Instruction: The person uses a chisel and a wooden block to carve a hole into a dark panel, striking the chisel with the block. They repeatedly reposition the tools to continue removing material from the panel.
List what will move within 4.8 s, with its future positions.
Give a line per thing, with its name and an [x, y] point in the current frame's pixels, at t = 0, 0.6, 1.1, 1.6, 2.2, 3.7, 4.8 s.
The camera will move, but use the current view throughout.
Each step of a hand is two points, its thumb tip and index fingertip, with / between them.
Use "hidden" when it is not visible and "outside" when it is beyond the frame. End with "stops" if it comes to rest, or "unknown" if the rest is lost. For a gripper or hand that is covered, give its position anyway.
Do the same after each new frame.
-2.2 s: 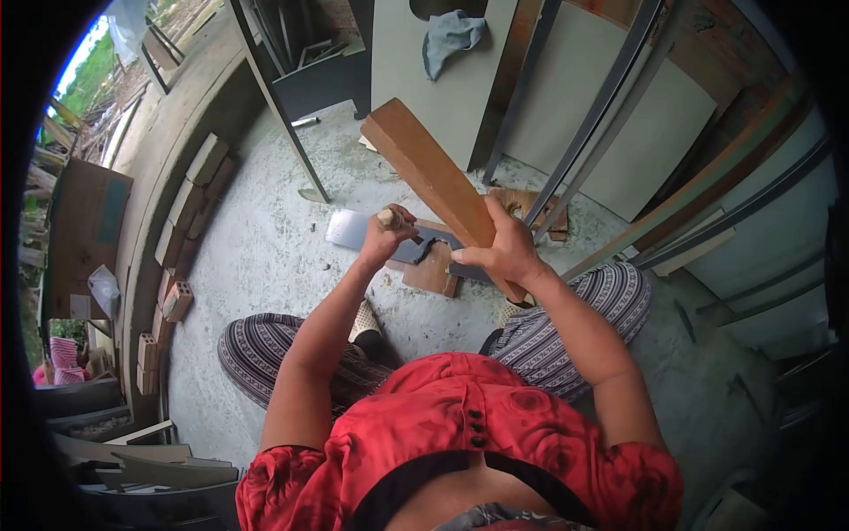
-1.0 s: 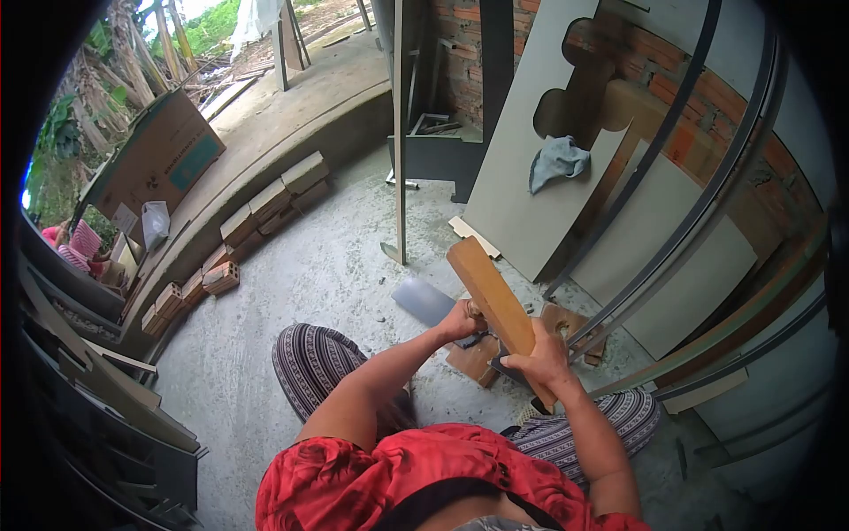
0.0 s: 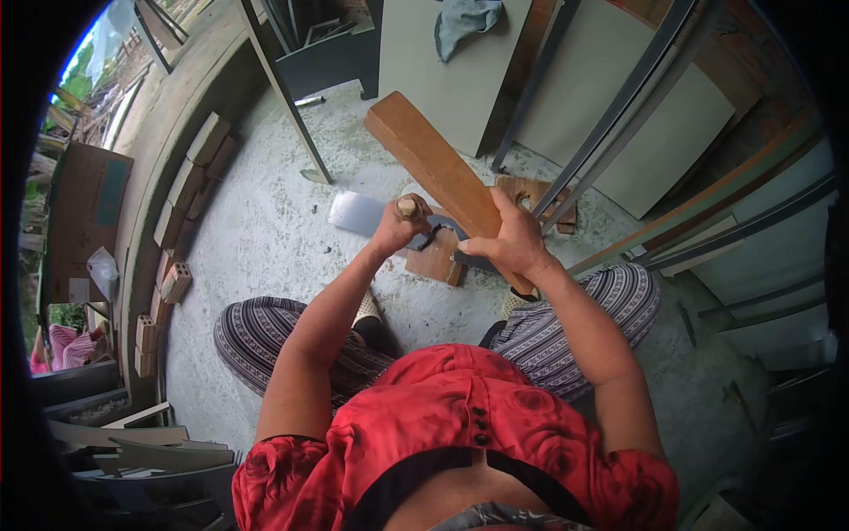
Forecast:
long wooden block: [448, 183] [427, 204] [427, 206] [460, 174] [430, 203] [439, 181] [429, 201]
right hand: [467, 245]/[486, 197] [458, 261]/[472, 210] [458, 263]/[472, 211] [475, 240]/[496, 192] [467, 265]/[481, 219] [463, 248]/[476, 196] [460, 262]/[472, 217]

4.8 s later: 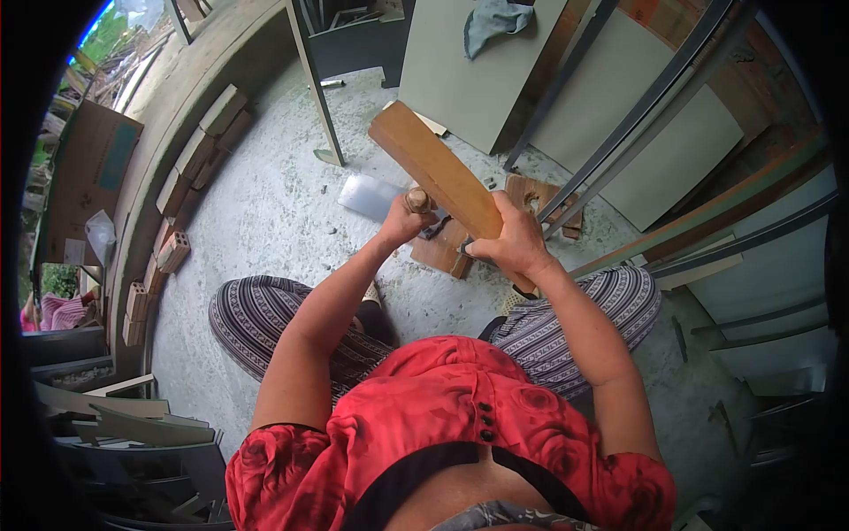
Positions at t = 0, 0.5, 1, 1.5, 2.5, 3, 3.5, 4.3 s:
long wooden block: [450, 185] [440, 157] [458, 156] [436, 165] [421, 183] [435, 191] [487, 219] [443, 191]
right hand: [475, 247]/[490, 205] [463, 249]/[481, 192] [468, 247]/[484, 187] [457, 252]/[474, 191] [459, 259]/[476, 199] [468, 259]/[484, 201] [481, 244]/[505, 215] [464, 253]/[480, 203]

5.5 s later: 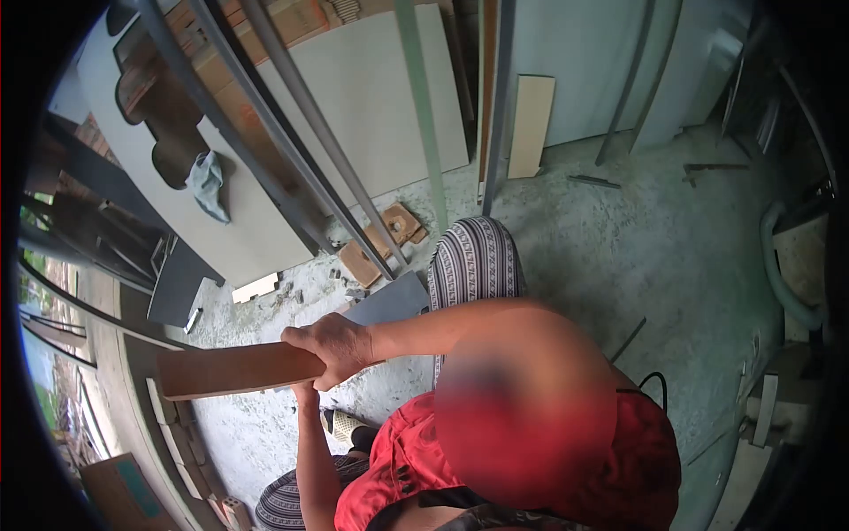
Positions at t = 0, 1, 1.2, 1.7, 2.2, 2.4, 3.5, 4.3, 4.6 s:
long wooden block: [259, 368] [268, 328] [262, 340] [288, 333] [347, 305] [359, 315] [366, 333] stops
wooden-handled chisel: hidden [297, 363] [290, 366] [290, 362] [291, 358] [294, 356] [290, 355] [293, 333] [293, 316]
left hand: [306, 353]/[305, 347] [309, 355]/[302, 353] [305, 354]/[299, 348] [302, 355]/[297, 357] [305, 357]/[298, 356] [309, 357]/[301, 355] [260, 390]/[258, 386] [299, 356]/[300, 348] [299, 344]/[297, 342]
right hand: [323, 378]/[297, 345] [311, 362]/[287, 318] [311, 373]/[282, 331] [310, 377]/[290, 341] [347, 344]/[348, 314] [367, 352]/[365, 325] [282, 360]/[278, 348] [296, 355]/[300, 331] [291, 338]/[298, 317]

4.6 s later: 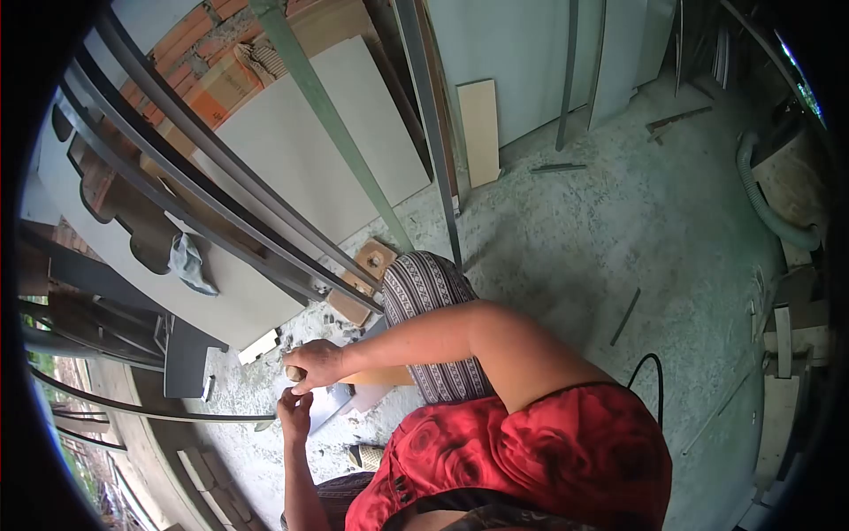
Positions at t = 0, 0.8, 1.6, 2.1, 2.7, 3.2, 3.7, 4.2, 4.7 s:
wooden-handled chisel: [295, 374] [305, 381] [306, 390] [305, 392] [303, 392] [305, 394] [305, 396] [295, 384] [278, 409]
left hand: [308, 395]/[306, 394] [285, 396]/[286, 391] outside outside outside outside outside [259, 423]/[260, 422] [292, 404]/[285, 401]
right hand: [298, 395]/[300, 375] [309, 401]/[304, 380] [311, 410]/[300, 390] [310, 412]/[299, 393] [310, 413]/[298, 392] [311, 413]/[299, 395] [313, 415]/[301, 397] [298, 405]/[293, 386] [292, 404]/[282, 376]

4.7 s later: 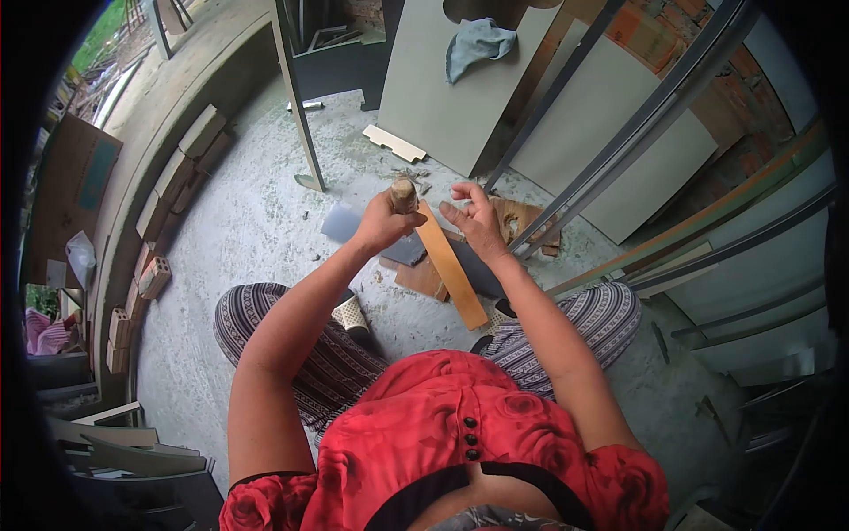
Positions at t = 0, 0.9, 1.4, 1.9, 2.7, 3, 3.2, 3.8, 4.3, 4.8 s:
long wooden block: [450, 268] [460, 239] [424, 232] [432, 221] [445, 203] [481, 171] [444, 221] [477, 184] [460, 193] [482, 181]
wooden-handled chisel: [403, 203] [393, 225] [399, 227] [406, 230] [422, 226] [423, 225] [421, 228] [436, 225] stops
left hand: [424, 219]/[416, 208] [411, 226]/[402, 224] [421, 235]/[413, 228] [424, 237]/[417, 233] [435, 238]/[426, 231] [435, 238]/[427, 231] [436, 239]/[428, 232] [444, 242]/[438, 233] [445, 237]/[442, 222] [443, 239]/[435, 231]
right hand: [441, 223]/[452, 196] [459, 274]/[468, 258] [459, 291]/[470, 240] [462, 287]/[476, 246] [471, 281]/[490, 231] [475, 281]/[496, 226] [471, 281]/[490, 238] [484, 274]/[499, 229] [474, 287]/[491, 235] [480, 281]/[497, 236]

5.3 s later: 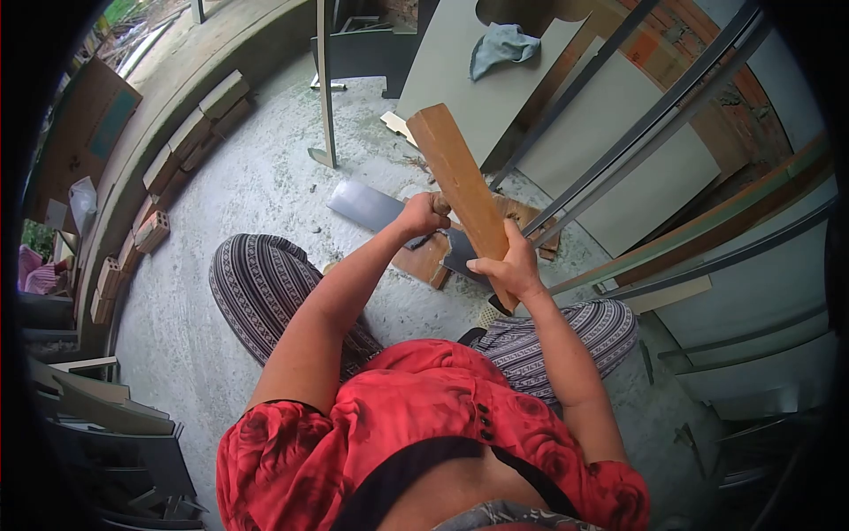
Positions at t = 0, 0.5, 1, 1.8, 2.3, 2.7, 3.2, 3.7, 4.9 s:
long wooden block: [468, 196] [515, 164] [531, 162] [494, 157] [478, 169] [441, 202] [486, 163] [465, 177] [434, 196]
wooden-handled chisel: [439, 207] [430, 210] [429, 210] [427, 211] [428, 211] [418, 212] [417, 209] [416, 210] [402, 217]
left hand: [446, 224]/[442, 217] [435, 227]/[430, 218] [435, 226]/[432, 218] [434, 227]/[431, 217] [436, 225]/[432, 216] [435, 219]/[433, 208] [430, 220]/[422, 216] [429, 220]/[422, 215] [418, 226]/[413, 220]
right hand: [474, 263]/[492, 230] [479, 257]/[505, 210] [481, 257]/[505, 214] [475, 252]/[498, 206] [476, 254]/[494, 214] [460, 269]/[478, 235] [477, 249]/[497, 208] [472, 255]/[489, 219] [454, 260]/[472, 222]

